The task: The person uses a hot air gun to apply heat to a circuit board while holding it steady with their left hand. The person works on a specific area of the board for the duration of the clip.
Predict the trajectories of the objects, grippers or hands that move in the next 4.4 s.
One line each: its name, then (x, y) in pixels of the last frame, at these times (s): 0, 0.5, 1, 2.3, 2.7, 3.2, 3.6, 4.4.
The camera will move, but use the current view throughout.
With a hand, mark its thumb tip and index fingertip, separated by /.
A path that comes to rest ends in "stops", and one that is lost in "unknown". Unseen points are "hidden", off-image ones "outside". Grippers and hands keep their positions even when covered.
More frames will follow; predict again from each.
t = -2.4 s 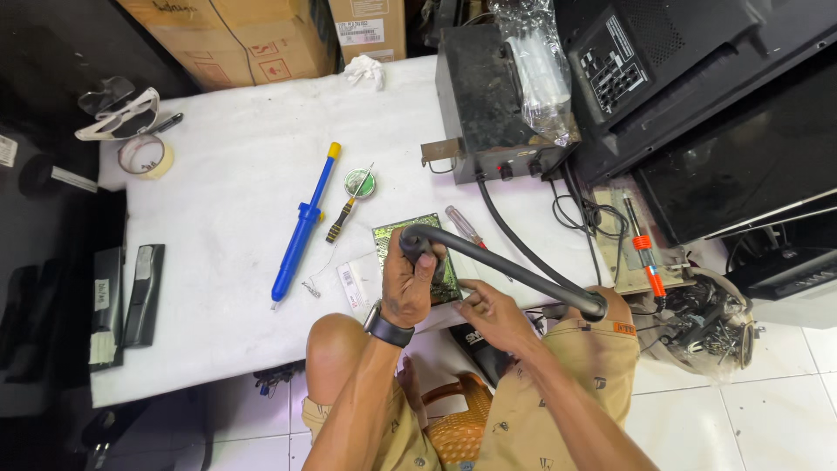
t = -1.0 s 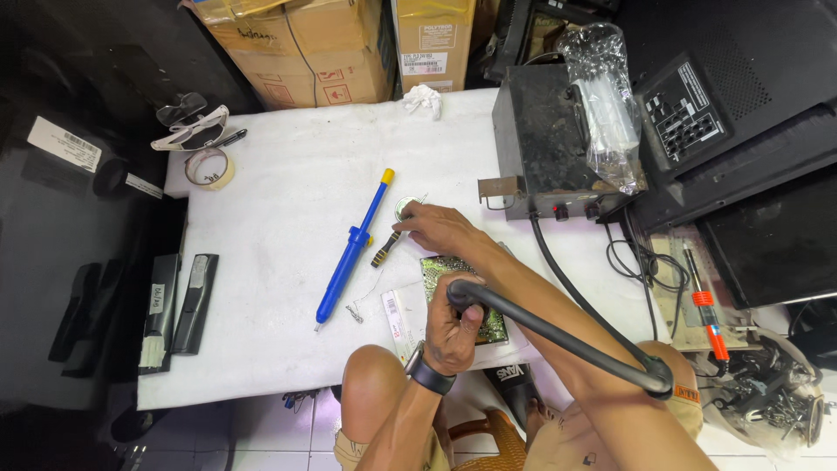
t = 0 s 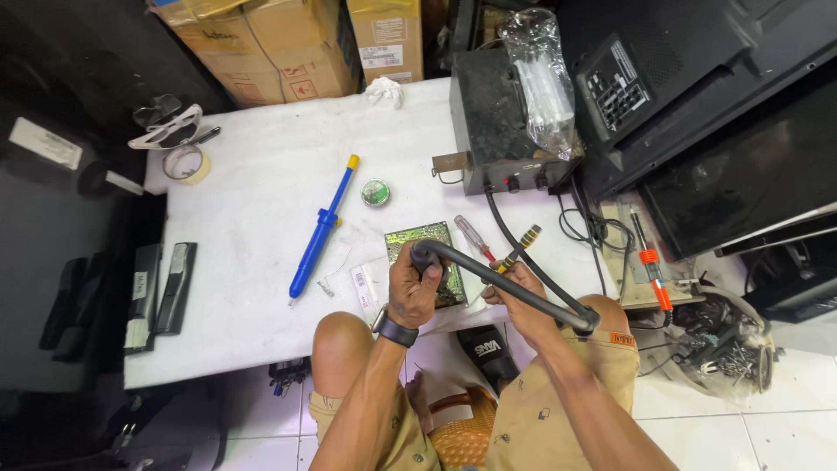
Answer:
black hot air gun with hose: (424, 255) (429, 267) (423, 275) (428, 282) stops
yellow and black precision screwdriver: (511, 256) (513, 264) (524, 285) stops
left hand: (433, 260)/(446, 250) (439, 271)/(445, 254) (429, 281)/(437, 259) (436, 293)/(443, 269) stops
right hand: (492, 278)/(492, 266) (490, 277)/(492, 273) (494, 285)/(496, 281) stops

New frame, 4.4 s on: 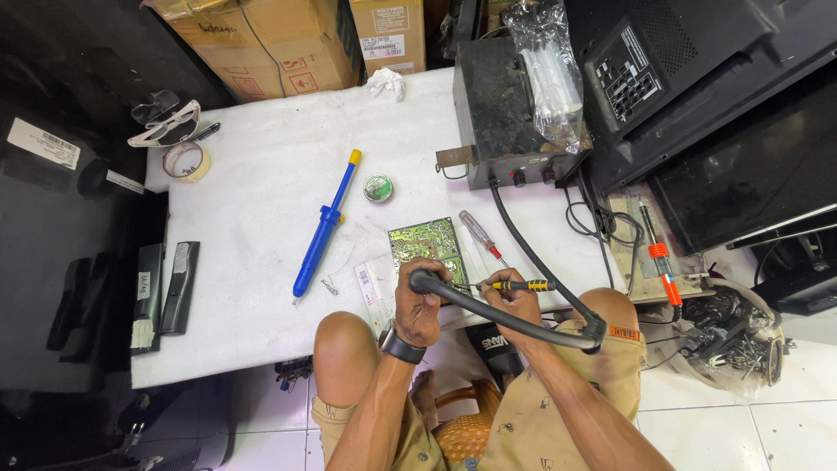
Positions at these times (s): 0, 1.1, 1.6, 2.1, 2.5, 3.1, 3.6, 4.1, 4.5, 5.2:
black hot air gun with hose: (422, 281) (420, 277) (444, 281) (433, 271) (424, 271) stops
yellow and black precision screwdriver: (517, 285) (505, 317) (484, 320) (537, 290) (518, 293) stops
left hand: (429, 293)/(436, 268) (429, 289)/(439, 267) (463, 297)/(456, 264) (441, 276)/(452, 263) (438, 285)/(445, 267) (438, 275)/(448, 260) stops
right hand: (486, 287)/(488, 283) (483, 286)/(475, 280) (451, 303)/(460, 274) (521, 272)/(511, 255) (497, 283)/(496, 263) (492, 276)/(486, 271) (492, 282)/(484, 278) (492, 283)/(484, 276) (490, 282)/(486, 273) (496, 287)/(488, 275)

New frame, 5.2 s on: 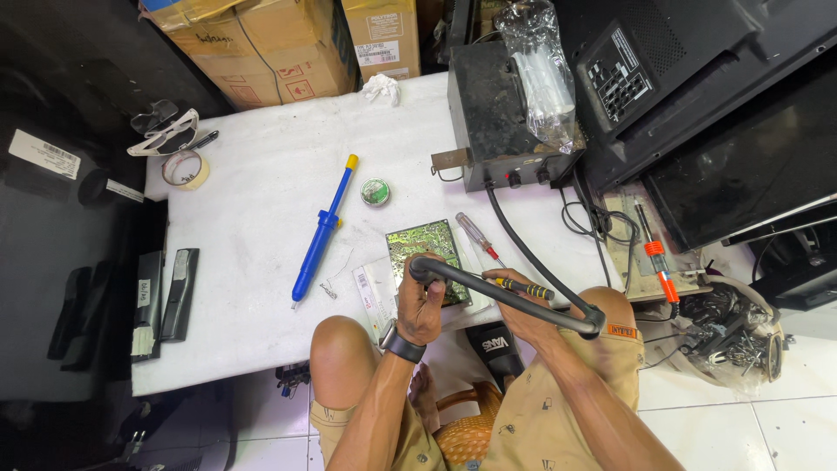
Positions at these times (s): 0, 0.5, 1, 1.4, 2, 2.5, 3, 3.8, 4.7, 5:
right hand: (493, 287)/(486, 276) (490, 287)/(484, 279) (489, 284)/(483, 278) (489, 288)/(485, 280) (488, 290)/(484, 284) (487, 290)/(483, 281) (488, 291)/(485, 283) (486, 285)/(485, 280) (488, 292)/(485, 286) (480, 291)/(473, 288)

